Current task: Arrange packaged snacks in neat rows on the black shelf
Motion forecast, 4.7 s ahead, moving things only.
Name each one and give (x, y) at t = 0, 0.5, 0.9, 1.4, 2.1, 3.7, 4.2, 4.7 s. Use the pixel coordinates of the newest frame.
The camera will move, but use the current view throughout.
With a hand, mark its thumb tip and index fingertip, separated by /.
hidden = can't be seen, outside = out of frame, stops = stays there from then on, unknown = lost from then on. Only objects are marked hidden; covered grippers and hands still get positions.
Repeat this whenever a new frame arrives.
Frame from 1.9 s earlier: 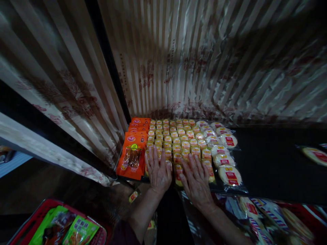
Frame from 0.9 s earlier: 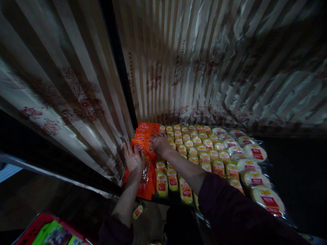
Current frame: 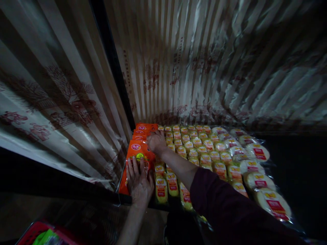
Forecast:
left hand: (147, 171)/(142, 159) (147, 170)/(142, 158) (146, 167)/(143, 156) (146, 167)/(142, 155) (147, 167)/(143, 154) (142, 159)/(138, 148) (160, 188)/(152, 170) (166, 184)/(158, 168)
right hand: (147, 142)/(148, 141) (146, 137)/(145, 134) (149, 134)/(147, 134) (147, 132)/(146, 132) (146, 132)/(146, 125) unknown

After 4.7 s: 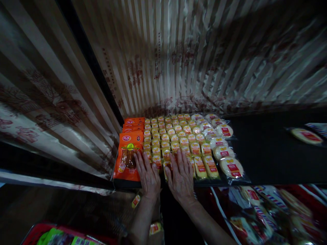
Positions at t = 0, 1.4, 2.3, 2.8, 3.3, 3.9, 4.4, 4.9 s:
left hand: (152, 165)/(145, 153) (155, 165)/(148, 153) (158, 167)/(149, 156) (157, 168)/(150, 155) (160, 168)/(152, 155) (161, 170)/(155, 157) (176, 180)/(174, 166) (188, 183)/(182, 167)
right hand: (168, 168)/(171, 153) (165, 170)/(170, 155) (188, 175)/(192, 160) (179, 181)/(183, 162) (178, 175)/(180, 159) (178, 174)/(182, 157) (180, 172)/(182, 157) (192, 173)/(191, 160)

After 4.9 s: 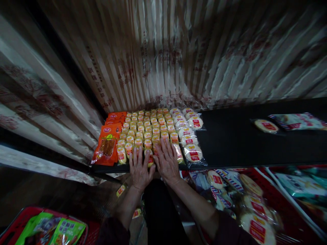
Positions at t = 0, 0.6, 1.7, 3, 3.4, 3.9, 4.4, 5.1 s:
left hand: (153, 164)/(148, 151) (150, 161)/(147, 150) (156, 162)/(152, 149) (158, 154)/(156, 143) (158, 155)/(155, 143) (158, 158)/(156, 145) (184, 176)/(187, 164) (197, 172)/(201, 164)
right hand: (155, 155)/(155, 144) (175, 165)/(173, 153) (169, 157)/(167, 144) (166, 157)/(165, 144) (166, 157)/(165, 145) (169, 160)/(170, 145) (204, 161)/(211, 149) (204, 164)/(212, 152)

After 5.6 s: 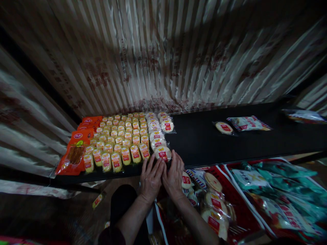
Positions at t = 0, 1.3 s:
left hand: (160, 170)/(165, 163) (158, 165)/(161, 157)
right hand: (165, 163)/(173, 151) (163, 156)/(166, 147)

